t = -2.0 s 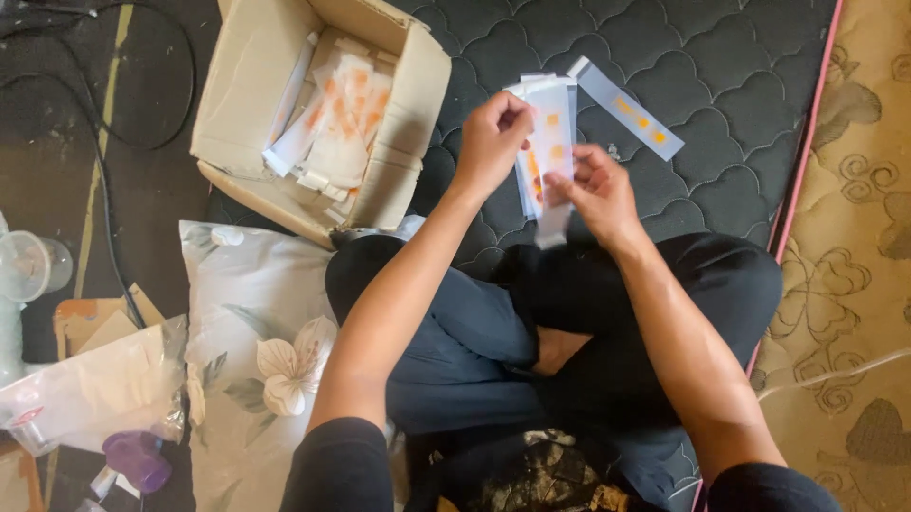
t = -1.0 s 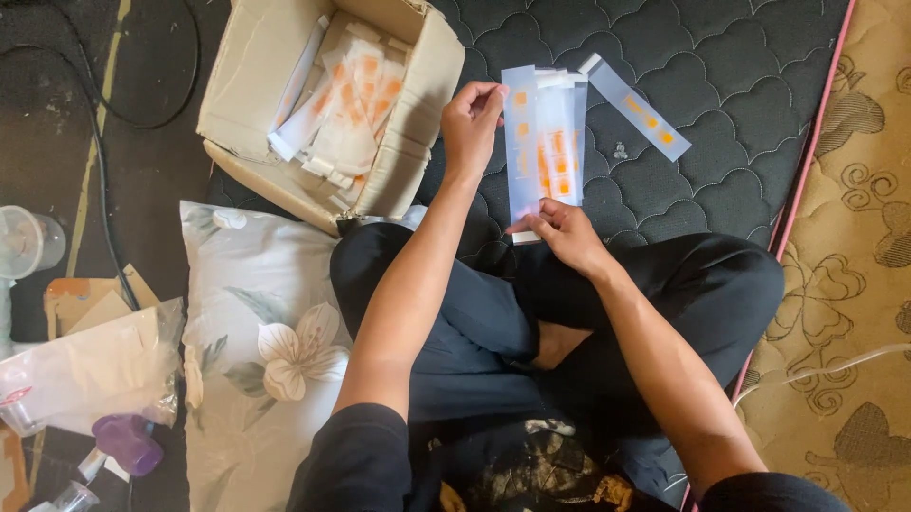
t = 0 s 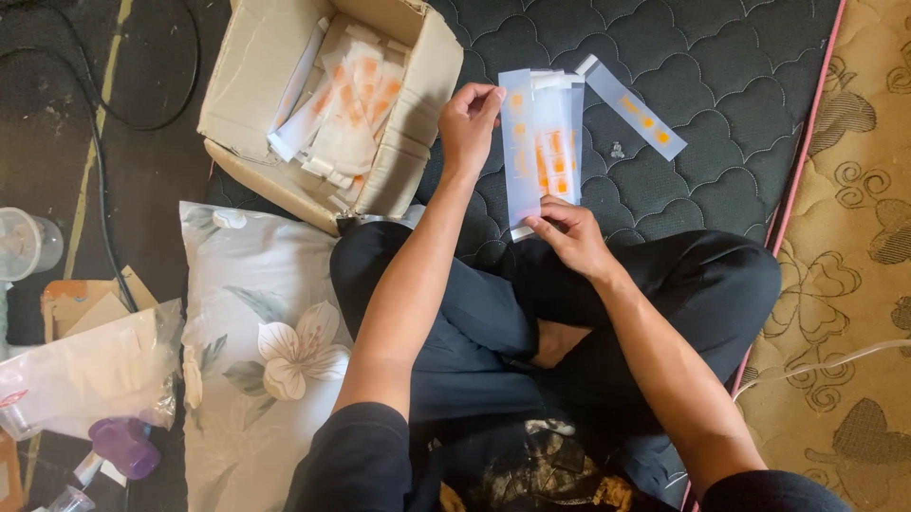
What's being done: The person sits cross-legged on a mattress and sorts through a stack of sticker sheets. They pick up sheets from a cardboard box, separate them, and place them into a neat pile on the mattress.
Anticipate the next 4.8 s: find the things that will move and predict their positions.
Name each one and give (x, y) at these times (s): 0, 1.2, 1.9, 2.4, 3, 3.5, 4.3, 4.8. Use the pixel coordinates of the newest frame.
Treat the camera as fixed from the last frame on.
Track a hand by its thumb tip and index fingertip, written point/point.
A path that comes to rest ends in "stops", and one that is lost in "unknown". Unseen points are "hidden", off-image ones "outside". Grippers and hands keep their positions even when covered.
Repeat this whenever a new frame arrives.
translucent sticker sheet with orange print: (520, 154) (548, 180) (515, 154) (518, 153) (538, 146) (542, 146) (537, 132) (541, 129)
translucent sticker sheet with orange print: (632, 107) (632, 107) (632, 107) (632, 107) (632, 107) (632, 107) (589, 114) (591, 113)
left hand: (501, 93)/(503, 97) (548, 140)/(550, 142) (505, 111)/(506, 109) (508, 110)/(509, 108) (527, 105)/(530, 108) (531, 117)/(525, 112) (541, 137)/(538, 123) (547, 141)/(542, 121)
right hand: (529, 222)/(523, 222) (567, 182)/(550, 174) (529, 227)/(514, 234) (528, 226)/(513, 233) (551, 207)/(539, 213) (559, 197)/(572, 195) (584, 155)/(591, 137) (585, 145)/(590, 135)

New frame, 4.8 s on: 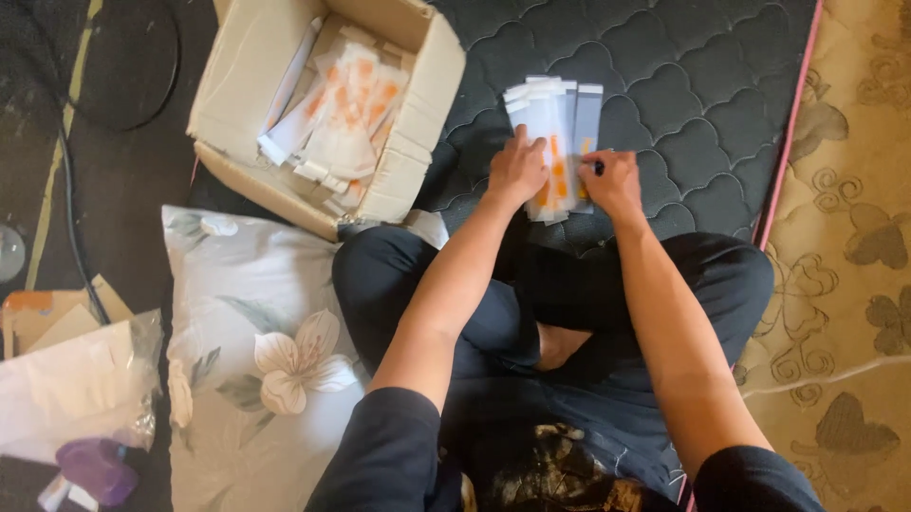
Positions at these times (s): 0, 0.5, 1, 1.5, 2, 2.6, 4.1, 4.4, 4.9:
translucent sticker sheet with orange print: (587, 139) (587, 161) stops
translucent sticker sheet with orange print: hidden hidden hidden hidden (334, 118) (376, 131) (556, 162) stops
left hand: (544, 166)/(539, 146) (412, 77)/(415, 89) (391, 143)/(372, 128) (352, 111)/(350, 112) (354, 115)/(325, 121) (407, 124)/(384, 138) (483, 155)/(485, 147) stops
right hand: (581, 171)/(585, 160) (456, 117)/(451, 99) (393, 147)/(397, 146) (366, 110)/(366, 99) (360, 107)/(353, 96) (419, 142)/(388, 118) (626, 168)/(629, 162) (625, 167)/(627, 162) (616, 171)/(622, 167)

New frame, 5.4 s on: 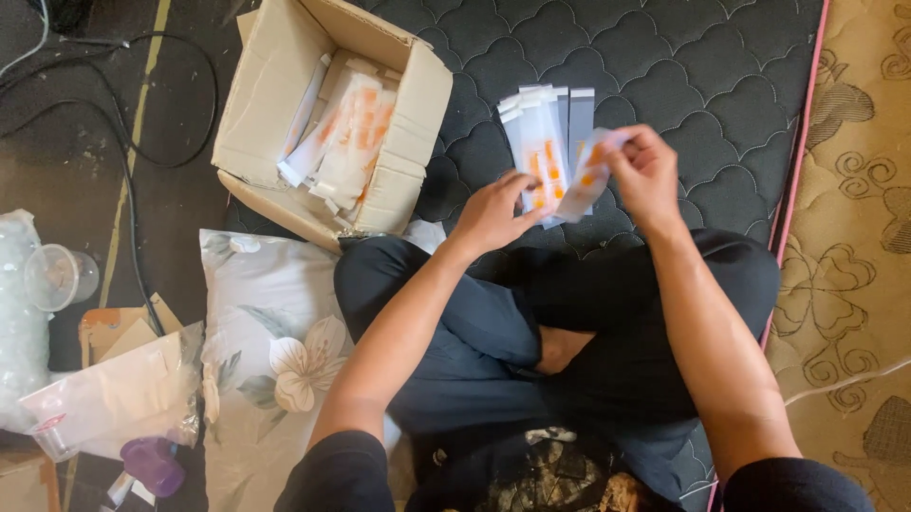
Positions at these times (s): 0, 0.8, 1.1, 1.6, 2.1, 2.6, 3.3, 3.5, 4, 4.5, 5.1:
translucent sticker sheet with orange print: (582, 188) (529, 194) (521, 195) (516, 193) (515, 194) (515, 191) (620, 181) (610, 184) (593, 155) (582, 153) (576, 153)
left hand: (540, 213)/(537, 187) (523, 124)/(527, 121) (510, 127)/(507, 125) (499, 124)/(503, 123) (500, 126)/(502, 125) (493, 127)/(496, 120) (550, 190)/(547, 185) (549, 197)/(550, 200) (507, 175)/(509, 172) (494, 163)/(496, 159) (490, 153)/(492, 146)
right hand: (606, 146)/(609, 139) (529, 216)/(533, 202) (521, 255)/(528, 246) (525, 258)/(521, 246) (523, 260)/(517, 250) (522, 255)/(527, 249) (573, 183)/(578, 168) (554, 187)/(560, 182) (620, 155)/(623, 154) (633, 149)/(637, 149) (627, 152)/(630, 152)

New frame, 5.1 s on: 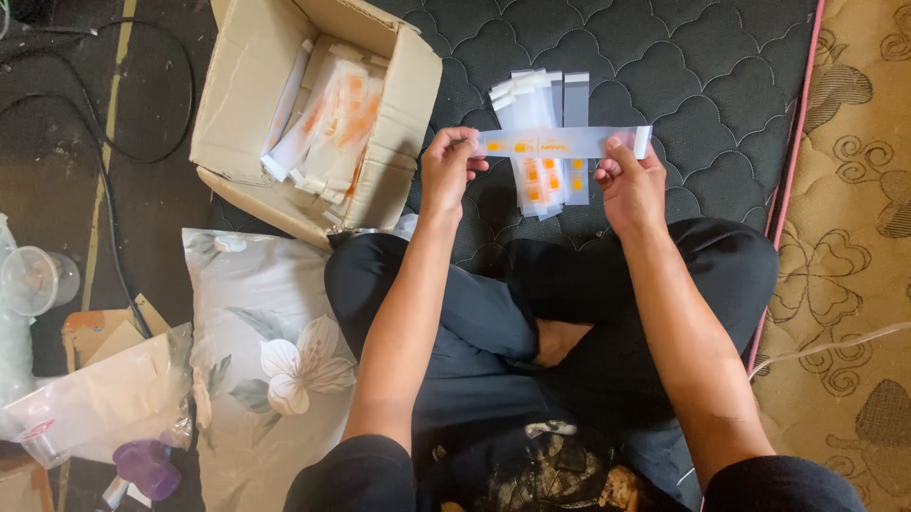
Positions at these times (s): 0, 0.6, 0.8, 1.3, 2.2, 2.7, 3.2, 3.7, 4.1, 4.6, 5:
translucent sticker sheet with orange print: (564, 142) (558, 142) (559, 142) (581, 151) (526, 191) (514, 187) (516, 187) (514, 185) (547, 179) (569, 165) (538, 186)
left hand: (474, 143)/(476, 135) (469, 142)/(472, 133) (470, 142)/(473, 133) (491, 181)/(489, 181) (510, 145)/(510, 139) (499, 133)/(499, 129) (503, 135)/(503, 131) (498, 133)/(498, 129) (512, 153)/(503, 138) (532, 172)/(546, 162) (528, 151)/(528, 149)
right hand: (616, 141)/(619, 140) (619, 141)/(624, 139) (619, 140)/(624, 138) (626, 142)/(630, 134) (526, 207)/(533, 198) (524, 264)/(520, 252) (527, 269)/(520, 257) (528, 268)/(521, 259) (560, 202)/(565, 191) (622, 149)/(572, 148) (554, 182)/(536, 177)

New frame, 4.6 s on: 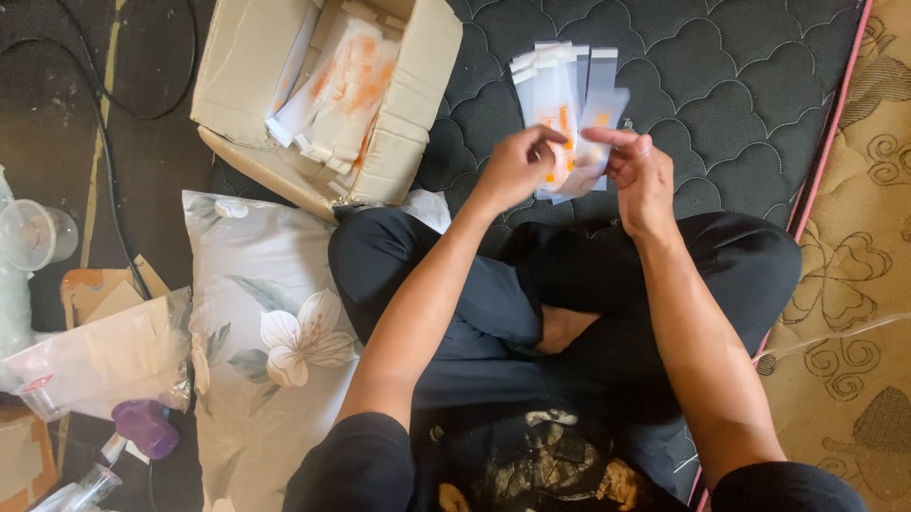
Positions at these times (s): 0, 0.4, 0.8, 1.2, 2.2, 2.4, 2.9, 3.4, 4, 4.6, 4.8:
translucent sticker sheet with orange print: (591, 149) (555, 170) (527, 184) (530, 184) (532, 179) (541, 148) (653, 163) (643, 141) (597, 122) stops
left hand: (549, 154)/(566, 144) (548, 131)/(548, 129) (522, 110)/(522, 107) (530, 115)/(529, 114) (523, 111)/(525, 109) (494, 112)/(495, 100) (570, 170)/(566, 161) (538, 144)/(548, 139) (502, 122)/(509, 113) stops
right hand: (650, 135)/(595, 131) (574, 167)/(555, 160) (541, 227)/(529, 233) (540, 242)/(526, 252) (549, 233)/(537, 246) (586, 201)/(600, 194) (582, 163)/(580, 140) (624, 130)/(622, 125) (669, 119)/(669, 119) (662, 123)/(663, 119) (661, 122)/(662, 119)

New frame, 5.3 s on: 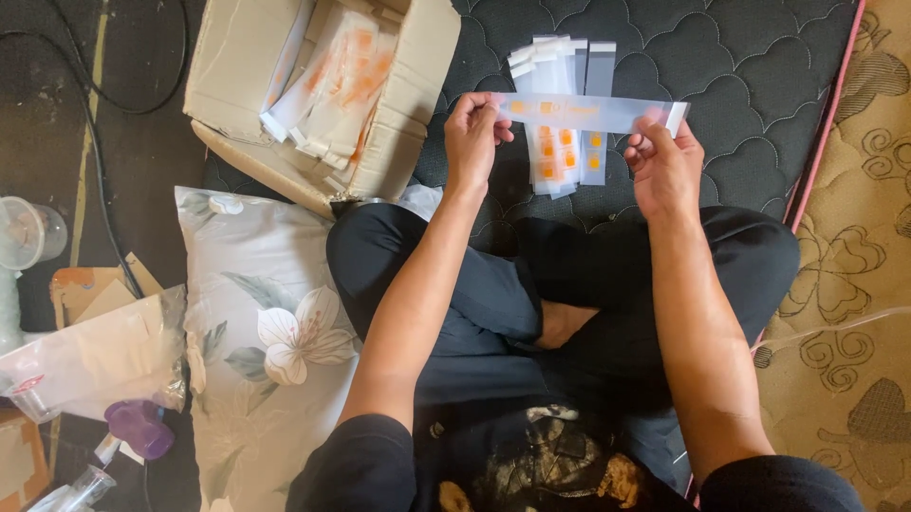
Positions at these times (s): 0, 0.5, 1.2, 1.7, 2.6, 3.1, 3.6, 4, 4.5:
translucent sticker sheet with orange print: (591, 112) (606, 121) (562, 157) (534, 154) (537, 156) (526, 142) (611, 113) (605, 141) (584, 110)
left hand: (493, 106)/(503, 102) (516, 141)/(518, 144) (546, 135)/(553, 130) (519, 111)/(521, 113) (522, 114)/(524, 116) (503, 109)/(504, 105) (547, 143)/(543, 131) (567, 154)/(575, 159) (512, 110)/(515, 106)
right hand: (651, 124)/(651, 116) (635, 120)/(640, 115) (558, 169)/(565, 161) (535, 236)/(532, 231) (536, 240)/(534, 235) (547, 222)/(536, 211) (622, 132)/(622, 128) (599, 138)/(600, 145) (661, 117)/(661, 115)

